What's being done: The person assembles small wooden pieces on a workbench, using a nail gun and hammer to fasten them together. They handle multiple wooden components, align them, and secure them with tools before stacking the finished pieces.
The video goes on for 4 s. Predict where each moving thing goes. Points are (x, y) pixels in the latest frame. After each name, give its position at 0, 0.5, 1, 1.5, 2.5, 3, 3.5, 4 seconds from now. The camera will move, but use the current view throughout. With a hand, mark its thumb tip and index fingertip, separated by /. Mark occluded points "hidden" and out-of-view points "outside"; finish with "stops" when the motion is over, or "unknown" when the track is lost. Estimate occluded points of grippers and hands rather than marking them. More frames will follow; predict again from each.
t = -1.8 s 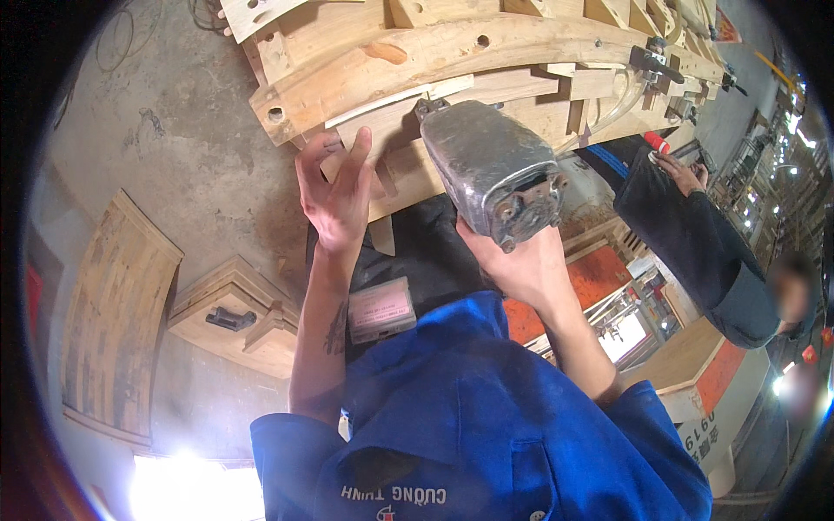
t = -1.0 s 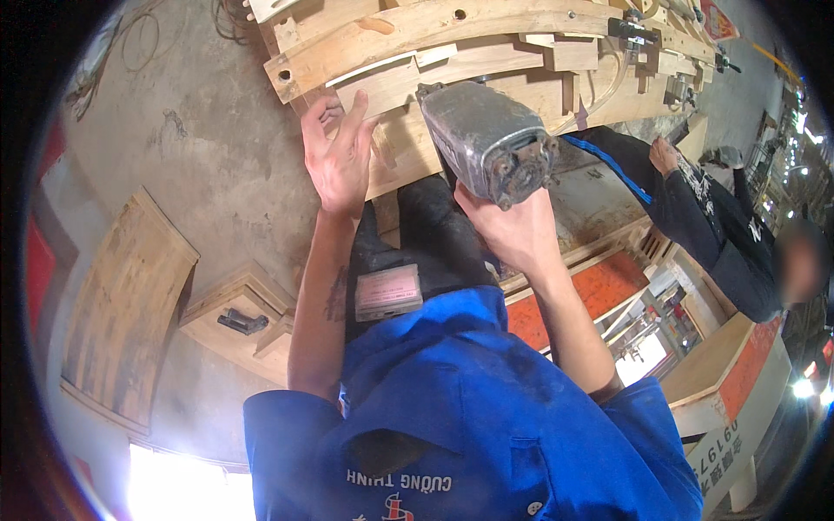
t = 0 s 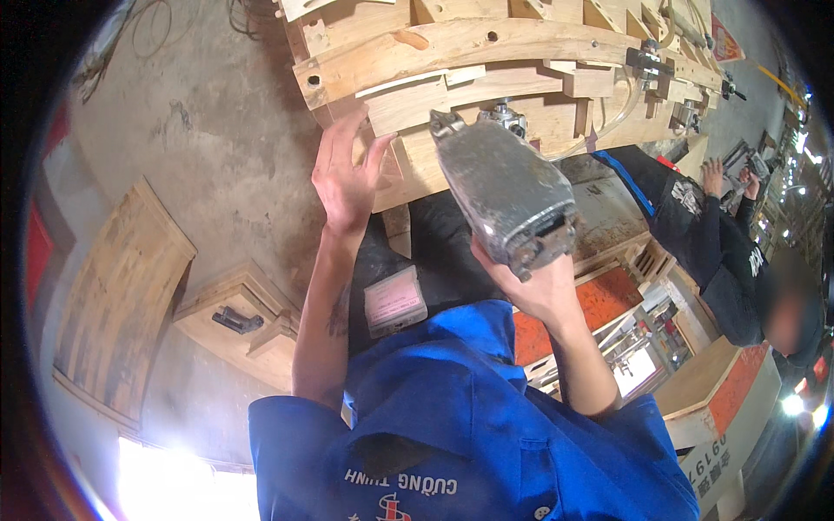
grey pneumatic nail gun: (506, 193) (491, 150) (484, 151) (455, 129) (669, 23) (687, 136) outside outside
left hand: (387, 136)/(364, 114) (387, 135)/(354, 128) (386, 133)/(354, 123) (383, 138)/(354, 115) (449, 208)/(431, 203) outside outside (353, 210)/(294, 209)
right hand: (475, 254)/(482, 225) (453, 207)/(458, 192) (447, 204)/(456, 212) (445, 198)/(454, 184) (689, 87)/(688, 38) (708, 199)/(709, 149) outside outside

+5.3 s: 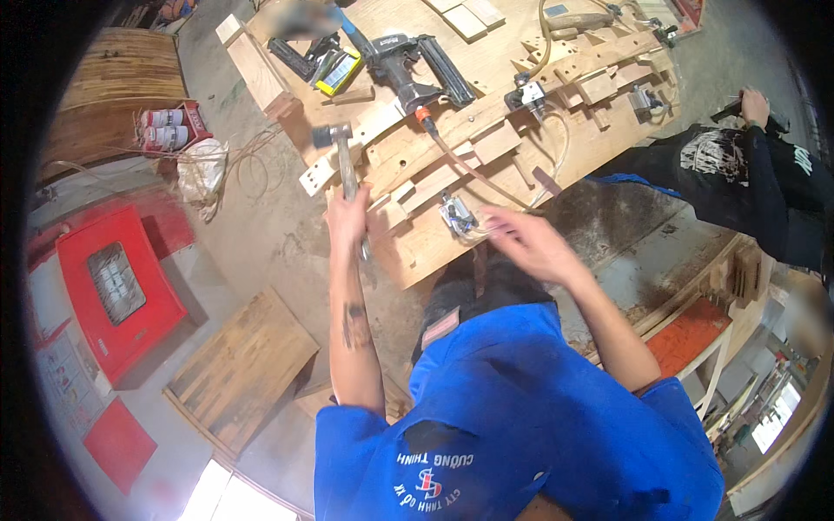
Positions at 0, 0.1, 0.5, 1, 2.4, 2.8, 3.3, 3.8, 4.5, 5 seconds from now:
metal mallet with black rubber cap: (341, 148) (336, 128) (340, 116) (341, 114) (517, 246) (563, 224) (559, 250) (525, 260) (511, 270) (513, 266)
wooden-handled chisel: (349, 96) (349, 96) (349, 96) (349, 96) (349, 96) (349, 96) (352, 93) (302, 184) (354, 224) (356, 222)
left hand: (366, 186)/(363, 194) (357, 168)/(356, 178) (358, 158)/(347, 168) (354, 150)/(355, 171) (386, 234)/(369, 236) (368, 201)/(352, 194) (351, 108)/(348, 91) (312, 168)/(321, 173) (341, 208)/(363, 223) (338, 208)/(364, 224)
right hand: (495, 235)/(485, 217) (521, 225)/(513, 208) (516, 216)/(505, 198) (476, 198)/(458, 176) (513, 273)/(514, 263) (539, 254)/(541, 244) (564, 288)/(568, 282) (551, 295)/(554, 285) (533, 303)/(535, 294) (533, 301)/(536, 294)

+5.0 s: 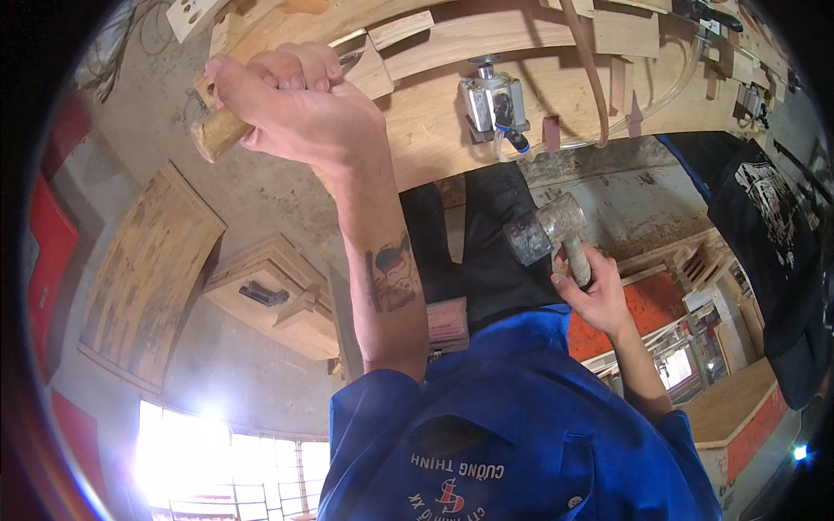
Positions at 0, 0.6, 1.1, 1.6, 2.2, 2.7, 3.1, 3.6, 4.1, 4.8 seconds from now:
metal mallet with black rubber cap: (558, 232) (557, 227) (555, 226) (552, 225) (547, 225) (546, 226) (544, 221) (546, 217) (552, 214) (576, 198)
wooden-handled chisel: (254, 115) (252, 110) (257, 108) (255, 110) (249, 98) (248, 104) (253, 96) (257, 92) (254, 91) (299, 46)
left hand: (214, 69)/(282, 104) (213, 69)/(281, 98) (210, 69)/(278, 101) (216, 64)/(271, 84) (229, 43)/(272, 79) (216, 53)/(272, 85) (219, 49)/(279, 85) (213, 52)/(269, 90) (220, 39)/(272, 74) outside/(360, 29)
right hand: (557, 279)/(563, 267) (556, 276)/(564, 262) (553, 273)/(560, 255) (552, 272)/(558, 255) (548, 273)/(556, 256) (547, 272)/(555, 255) (547, 269)/(557, 254) (550, 267)/(559, 250) (553, 264)/(564, 248) (563, 273)/(573, 237)

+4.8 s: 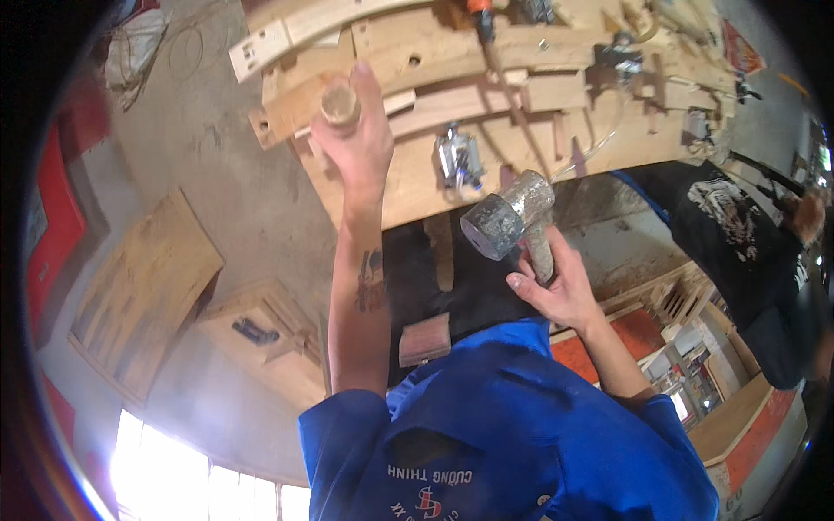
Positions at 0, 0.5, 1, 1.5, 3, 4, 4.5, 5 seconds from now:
metal mallet with black rubber cap: (519, 219) (645, 150) (808, 232) (563, 220) (550, 258) (525, 239) (609, 229) (512, 281)
wooden-handled chisel: (341, 109) (387, 106) (313, 150) (294, 161) (305, 158) (295, 206) (365, 262) (329, 239)
left hand: (359, 69)/(371, 101) (399, 70)/(387, 110) (323, 111)/(341, 126) (284, 120)/(316, 143) (268, 135)/(307, 157) (318, 159)/(336, 192) (380, 242)/(369, 243) (346, 226)/(336, 224)
right hand: (512, 276)/(521, 251) (600, 260)/(550, 248) (727, 274)/(629, 235) (518, 260)/(519, 256) (486, 300)/(509, 283) (555, 290)/(552, 240) (614, 287)/(609, 242) (548, 321)/(538, 258)

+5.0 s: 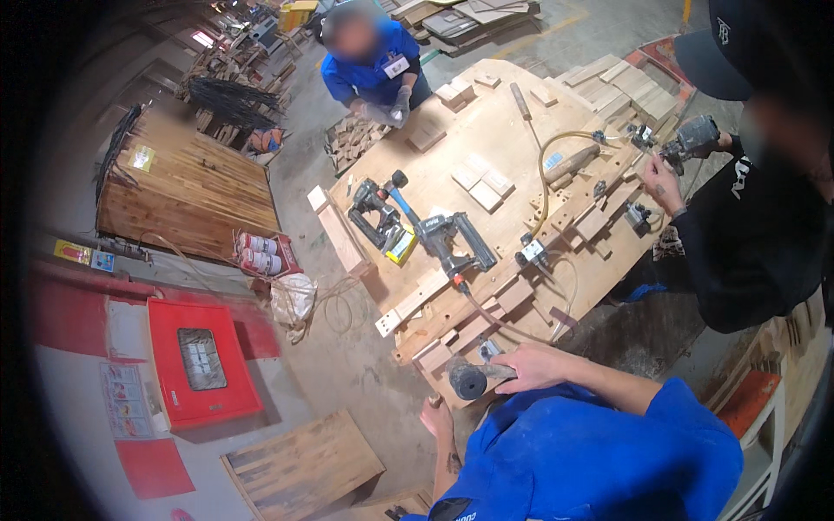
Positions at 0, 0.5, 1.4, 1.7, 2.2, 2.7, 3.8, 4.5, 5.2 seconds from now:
metal mallet with black rubber cap: (474, 379) (449, 425) (461, 409) (475, 442) (513, 438) (505, 398) (562, 334) (554, 329) (474, 320)
wooden-handled chisel: (434, 401) hidden hidden (434, 420) (440, 419) (414, 433) (442, 384) (423, 370) (426, 367)
left hand: (440, 393)/(437, 395) (445, 416)/(439, 422) (446, 421)/(436, 423) (435, 409)/(429, 412) (443, 408)/(449, 405) (406, 422)/(415, 423) (434, 377)/(436, 373) (420, 364)/(426, 365) (426, 358)/(433, 358)
right hand: (499, 393)/(494, 371) (476, 426)/(468, 403) (488, 428)/(497, 415) (505, 454)/(503, 445) (513, 446)/(508, 442) (512, 415)/(530, 412) (539, 367)/(543, 360) (542, 367)/(544, 360) (488, 347)/(489, 337)

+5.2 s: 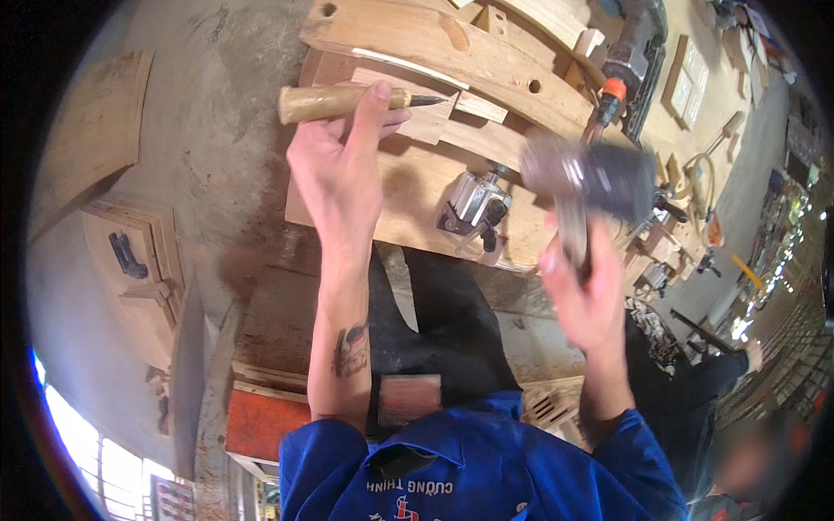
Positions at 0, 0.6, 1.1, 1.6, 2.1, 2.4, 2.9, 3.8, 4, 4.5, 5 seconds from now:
metal mallet with black rubber cap: (580, 182) (224, 152) (196, 166) (219, 124) (228, 111) (221, 108) (191, 100) (218, 118) (209, 114) (241, 119) (175, 102)
wooden-handled chisel: (352, 102) (362, 99) (337, 112) (313, 125) (327, 120) (325, 116) (344, 105) (353, 98) (349, 96) (363, 100) (361, 100)
left hand: (383, 88)/(383, 98) (393, 96)/(394, 97) (373, 124)/(374, 123) (368, 104)/(365, 105) (380, 94)/(368, 93) (380, 94)/(366, 94) (383, 91)/(365, 95) (388, 77)/(369, 84) (388, 78)/(368, 82) (394, 90)/(373, 93) (392, 87)/(378, 89)
right hand: (545, 253)/(553, 230) (349, 115)/(380, 78) (493, 128)/(507, 95) (451, 106)/(467, 81) (430, 98)/(450, 70) (349, 79)/(379, 56) (277, 88)/(309, 63) (277, 67)/(314, 47) (276, 68)/(315, 46) (285, 72)/(327, 49) (296, 63)/(347, 39)

